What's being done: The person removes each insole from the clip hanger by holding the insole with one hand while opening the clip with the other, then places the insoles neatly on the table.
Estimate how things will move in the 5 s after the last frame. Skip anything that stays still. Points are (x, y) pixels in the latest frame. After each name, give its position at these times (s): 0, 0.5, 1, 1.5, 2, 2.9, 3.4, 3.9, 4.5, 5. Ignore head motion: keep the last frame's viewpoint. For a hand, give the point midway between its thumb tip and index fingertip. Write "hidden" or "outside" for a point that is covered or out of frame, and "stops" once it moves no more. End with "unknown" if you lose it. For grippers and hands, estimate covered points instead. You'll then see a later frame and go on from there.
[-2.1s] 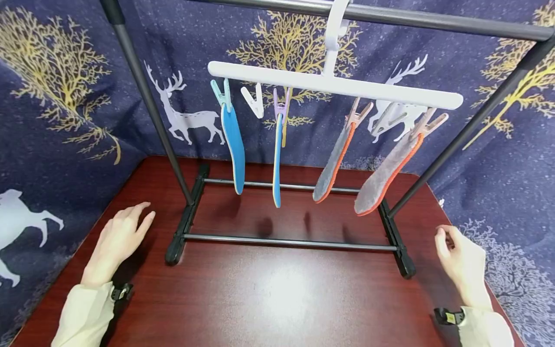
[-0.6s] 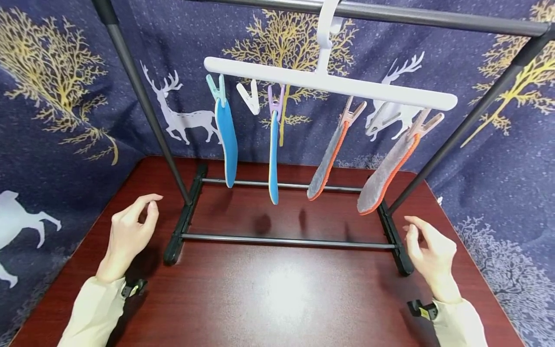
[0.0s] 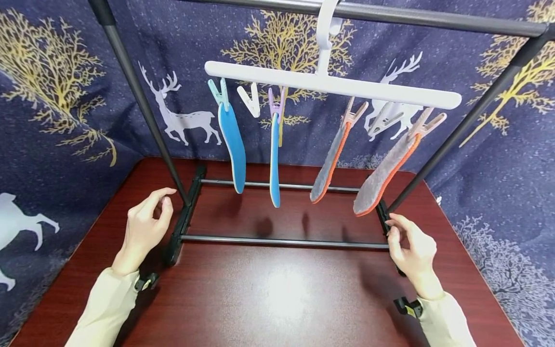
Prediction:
left hand: (166, 195) (182, 189) (197, 187) (210, 187) (212, 186) (216, 177) (209, 164) (208, 161) (205, 158) (200, 135)
right hand: (395, 222) (376, 223) (359, 225) (345, 218) (329, 213) (302, 207) (283, 210) (256, 203) (237, 189) (233, 168)

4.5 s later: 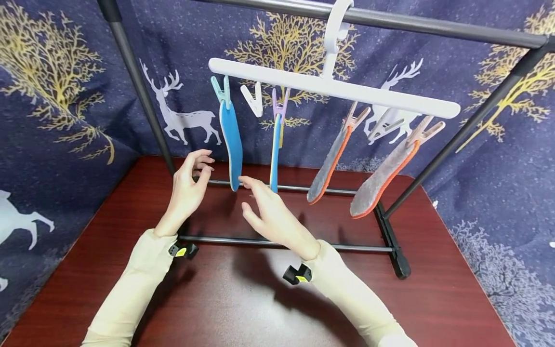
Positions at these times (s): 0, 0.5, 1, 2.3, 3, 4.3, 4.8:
blue and beige insole: (232, 145) (232, 145) (231, 143) (233, 173) (237, 190) (273, 210) (285, 216)
left hand: (207, 158) (203, 135) (203, 97) (214, 118) (223, 129) (257, 155) (275, 164)
right hand: (240, 190) (236, 169) (234, 161) (227, 171) (235, 188) (272, 212) (287, 215)

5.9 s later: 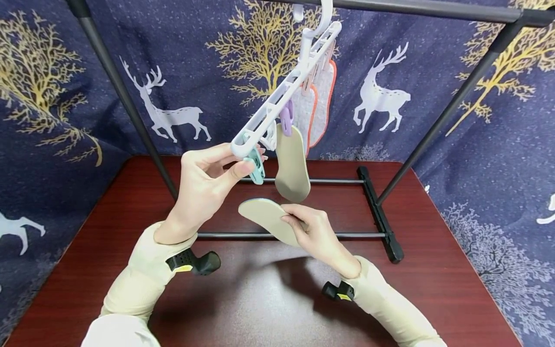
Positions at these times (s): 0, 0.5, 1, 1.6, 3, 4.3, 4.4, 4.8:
blue and beige insole: (272, 220) (261, 234) (252, 243) (232, 246) (251, 250) (242, 255) stops
right hand: (279, 216) (266, 231) (259, 242) (245, 248) (231, 269) (238, 241) (241, 237) (256, 210)

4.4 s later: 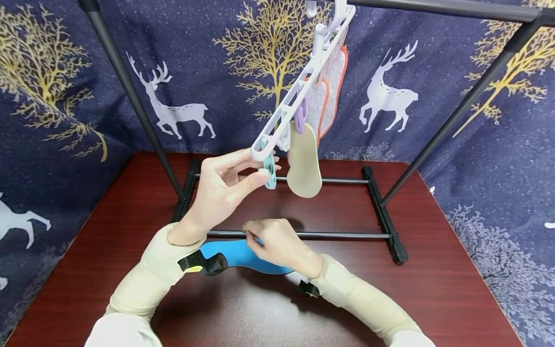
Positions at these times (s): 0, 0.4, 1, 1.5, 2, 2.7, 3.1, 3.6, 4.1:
blue and beige insole: (304, 160) (304, 160) (304, 160) (304, 160) (297, 159) (299, 162) (300, 163) (296, 164) (292, 164)
left hand: (269, 161) (269, 162) (268, 162) (267, 163) (266, 162) (254, 162) (249, 137) (271, 122) (291, 118)
right hand: (246, 235) (261, 209) (298, 180) (314, 161) (305, 160) (305, 160) (305, 161) (302, 162) (300, 163)

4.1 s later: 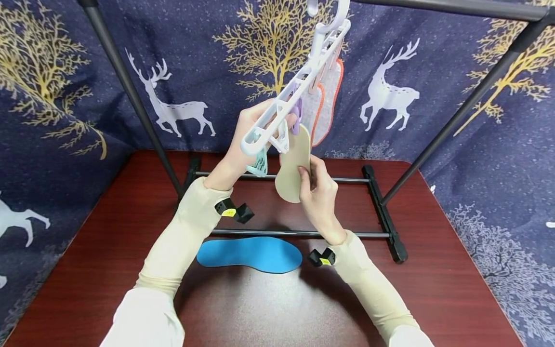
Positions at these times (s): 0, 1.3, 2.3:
blue and beige insole: (293, 163) (297, 166) (301, 181)
right hand: (301, 161) (304, 164) (310, 179)

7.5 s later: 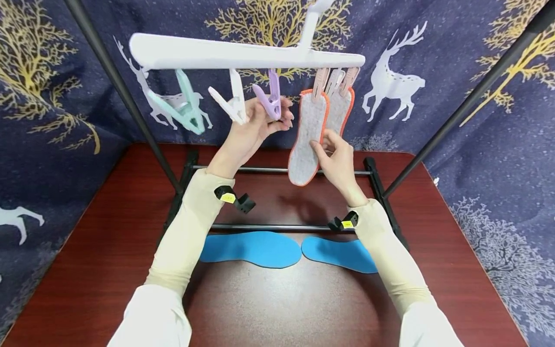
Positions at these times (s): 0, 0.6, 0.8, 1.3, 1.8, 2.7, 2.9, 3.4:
gray insole with orange trim: (308, 138) (310, 144) (310, 146) (308, 152) (310, 162) (324, 169) (324, 170) (329, 172)
left hand: (275, 101) (315, 78) (323, 74) (326, 73) (322, 74) (319, 77) stops
right hand: (310, 138) (310, 144) (310, 146) (310, 151) (312, 157) (325, 164) (327, 165) (332, 165)

